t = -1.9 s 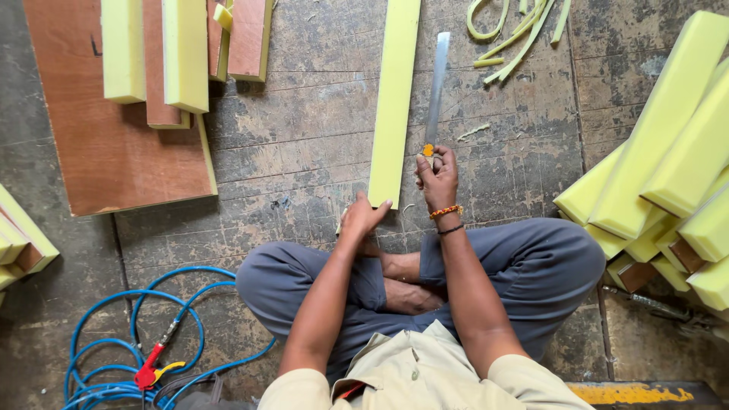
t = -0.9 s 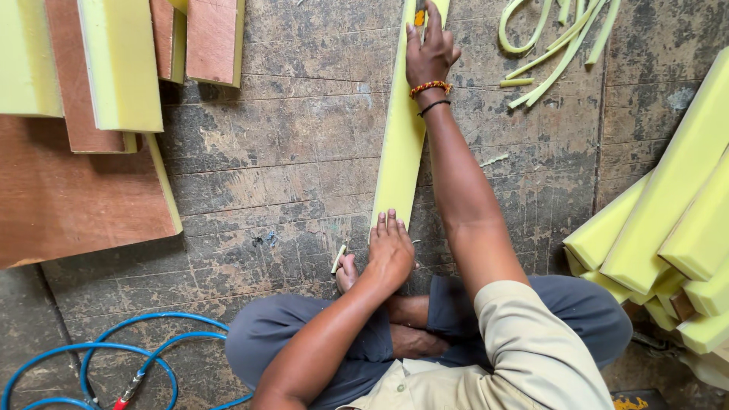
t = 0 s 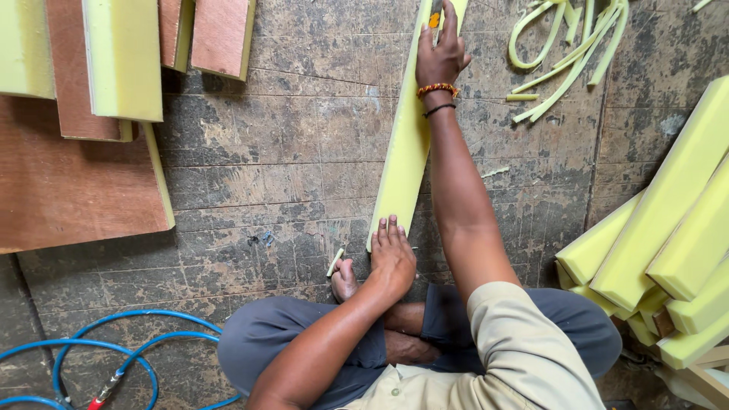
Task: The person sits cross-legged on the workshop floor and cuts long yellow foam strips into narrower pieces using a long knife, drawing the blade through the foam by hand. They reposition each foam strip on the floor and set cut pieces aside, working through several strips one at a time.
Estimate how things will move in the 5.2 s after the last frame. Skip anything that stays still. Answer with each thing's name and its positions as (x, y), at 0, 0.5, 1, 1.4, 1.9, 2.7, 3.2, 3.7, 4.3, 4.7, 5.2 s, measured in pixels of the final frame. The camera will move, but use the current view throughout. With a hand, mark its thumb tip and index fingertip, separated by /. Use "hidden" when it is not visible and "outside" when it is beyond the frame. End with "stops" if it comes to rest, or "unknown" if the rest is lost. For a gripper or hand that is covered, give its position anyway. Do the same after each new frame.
long knife with orange handle: (435, 14) (433, 23) (435, 36) (432, 64) (427, 91) (431, 66) (424, 97) (432, 67) stops
long yellow foam block: (410, 123) (410, 131) (417, 131) (421, 122) (426, 117) (429, 95) (432, 98) (433, 86) stops
left hand: (399, 253)/(397, 228) (405, 255)/(401, 231) (414, 259)/(410, 236) (418, 261)/(413, 237) (422, 262)/(416, 236) (422, 238)/(419, 213) (422, 246)/(418, 223) (416, 227)/(411, 199) (408, 222)/(405, 193) stops
right hand: (425, 11)/outside (427, 35)/(443, 6) (427, 59)/(442, 32) (423, 108)/(437, 84) (418, 136)/(433, 114) (425, 103)/(441, 77) (417, 146)/(433, 122) (423, 109)/(440, 84) (419, 104)/(438, 77) (420, 105)/(438, 78) (418, 110)/(435, 85)

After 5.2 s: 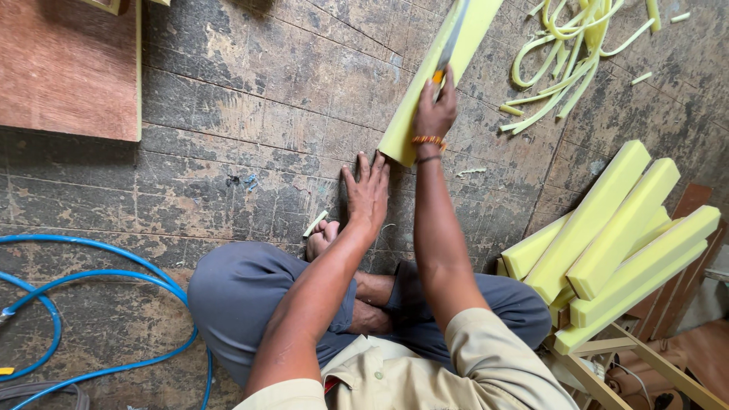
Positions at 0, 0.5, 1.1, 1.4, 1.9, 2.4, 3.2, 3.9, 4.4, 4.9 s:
long knife with orange handle: (452, 36) (445, 45) (424, 85) (425, 83) (408, 117) (399, 139) (386, 180) (384, 201) (387, 208) (394, 193)
long yellow foam block: (445, 55) (447, 54) (440, 68) (437, 76) (430, 85) (427, 95) (422, 112) (422, 119) (423, 119) (423, 110)
long thin foam offcut: hidden hidden hidden hidden hidden (398, 114) (398, 114) (398, 114) (400, 124) (361, 82)
left hand: (380, 190)/(386, 161) (380, 192)/(385, 160) (375, 186)/(384, 154) (374, 192)/(383, 157) (367, 188)/(385, 155) (364, 179)/(381, 151) (373, 195)/(382, 158) (381, 197)/(383, 157) (384, 197)/(384, 158) (381, 189)/(381, 158)
right hand: (430, 75)/(452, 55) (424, 82)/(445, 64) (402, 124)/(424, 105) (406, 124)/(424, 106) (387, 160)/(406, 144) (375, 179)/(397, 161) (370, 225)/(389, 207) (374, 250)/(389, 231) (381, 263)/(394, 241) (395, 263)/(410, 237)

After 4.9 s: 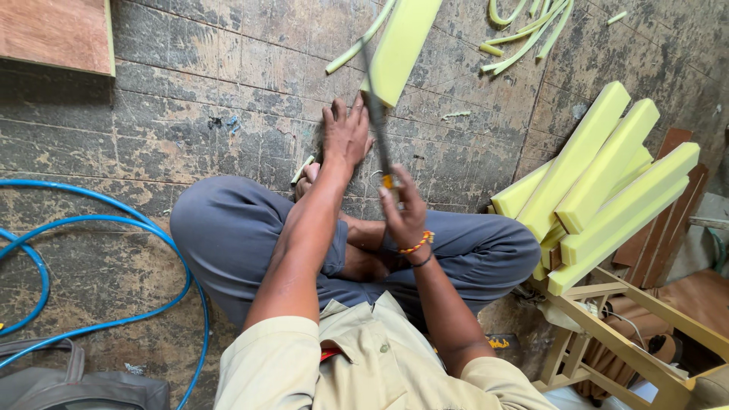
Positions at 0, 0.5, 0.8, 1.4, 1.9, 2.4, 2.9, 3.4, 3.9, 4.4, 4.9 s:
long knife with orange handle: (377, 120) (471, 106) (419, 95) (297, 57) (286, 48) (289, 52) (286, 51) (303, 74) (337, 136) (350, 157) (347, 159)
long yellow foam block: (402, 46) (415, 16) (372, 10) outside outside outside outside outside outside (383, 4) (385, 12)
left hand: (366, 133)/(364, 99) (388, 102)/(400, 56) (328, 80)/(327, 59) (372, 96)/(353, 55) (359, 93)/(349, 59) (360, 87)/(349, 54) (355, 85)/(347, 51) (353, 87)/(348, 57) (355, 74)/(351, 47) (319, 105)/(300, 96) (312, 111)/(311, 107)
right hand: (382, 192)/(395, 165) (436, 169)/(442, 157) (399, 164)/(401, 154) (345, 136)/(344, 124) (336, 126)/(340, 102) (336, 128)/(335, 111) (340, 113)/(341, 93) (354, 147)/(354, 135) (375, 179)/(379, 170) (389, 194)/(394, 189) (380, 193)/(385, 189)

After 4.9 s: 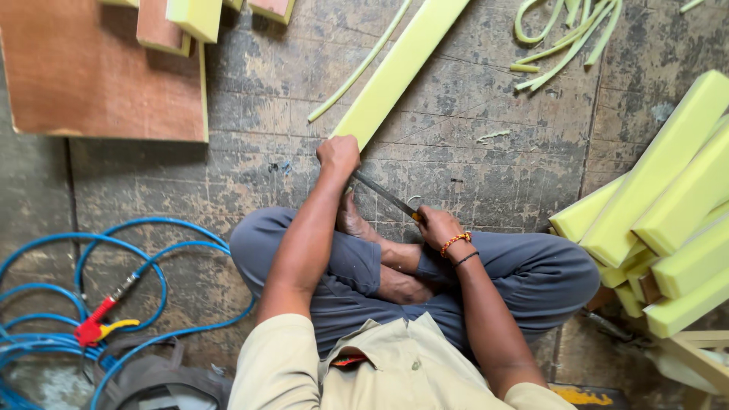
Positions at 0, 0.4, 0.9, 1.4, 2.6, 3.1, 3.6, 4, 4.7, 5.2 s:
long knife with orange handle: (383, 192) (372, 190) (408, 190) (335, 166) (633, 103) (644, 96) (531, 86) (448, 136) (435, 31) outside
long yellow foam block: (404, 63) (403, 63) (416, 42) (366, 24) (456, 110) (420, 107) (409, 100) (394, 99) (408, 95) (407, 101)
left hand: (349, 154)/(349, 151) (337, 107)/(327, 96) (374, 145)/(355, 88) (353, 110)/(331, 52) (318, 131)/(339, 79) (359, 134)/(341, 92) (399, 129)/(383, 95) (401, 131)/(391, 86) (396, 176)/(399, 116) (394, 184)/(390, 124)
right hand: (416, 222)/(422, 218) (413, 222)/(419, 218) (453, 219)/(455, 213) (372, 166)/(369, 161) (586, 120)/(580, 111) (581, 128)/(588, 129) (528, 130)/(533, 137) (433, 184)/(433, 189) (419, 85)/(433, 70) (404, 24)/outside

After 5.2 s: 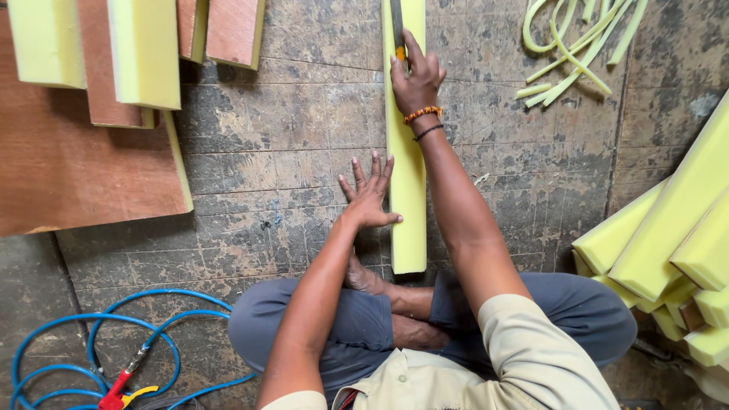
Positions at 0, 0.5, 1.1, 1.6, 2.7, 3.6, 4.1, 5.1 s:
long knife with orange handle: (398, 25) (396, 21) (396, 28) (397, 31) (407, 35) (406, 41) (404, 69) (402, 83)
long yellow foam block: (406, 137) (403, 139) (405, 141) (407, 139) (410, 94) (412, 94) (418, 82) (419, 88)
left hand: (400, 225)/(389, 159) (402, 230)/(387, 160) (405, 229)/(391, 160) (410, 228)/(395, 158) (410, 203)/(387, 149) (412, 204)/(394, 157) (411, 211)/(393, 158) (395, 205)/(394, 159)
right hand: (392, 53)/(403, 17) (388, 27)/outside (392, 42)/(401, 5) (394, 51)/(402, 18) (403, 75)/(413, 41) (406, 73)/(415, 44) (408, 115)/(418, 88) (402, 118)/(409, 90)

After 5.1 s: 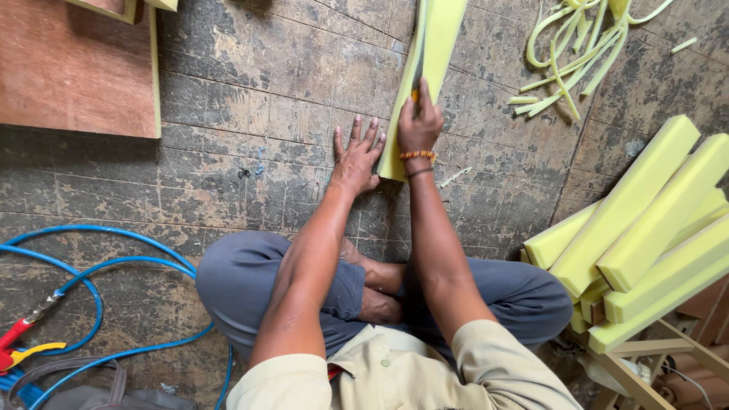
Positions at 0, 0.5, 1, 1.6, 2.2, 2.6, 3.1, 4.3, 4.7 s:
long knife with orange handle: (419, 57) (417, 72) (408, 109) (404, 120) (400, 136) (400, 135) (376, 182) (315, 132) (318, 133)
long yellow foam block: (428, 68) (435, 55) (428, 74) (426, 81) (423, 84) (429, 79) (420, 79) (389, 67) (392, 67)
left hand: (377, 180)/(386, 134) (381, 153)/(392, 121) (383, 154)/(392, 124) (385, 152)/(393, 122) (378, 149)/(388, 130) (437, 142)/(426, 127) (432, 147)/(428, 133) (384, 132)/(377, 110) (389, 138)/(383, 115)
right hand: (410, 93)/(425, 66) (405, 113)/(423, 88) (394, 153)/(413, 131) (393, 163)/(409, 143) (385, 184)/(402, 164) (390, 162)/(407, 144) (360, 242)/(365, 230) (364, 179)/(368, 165) (370, 185)/(372, 175)

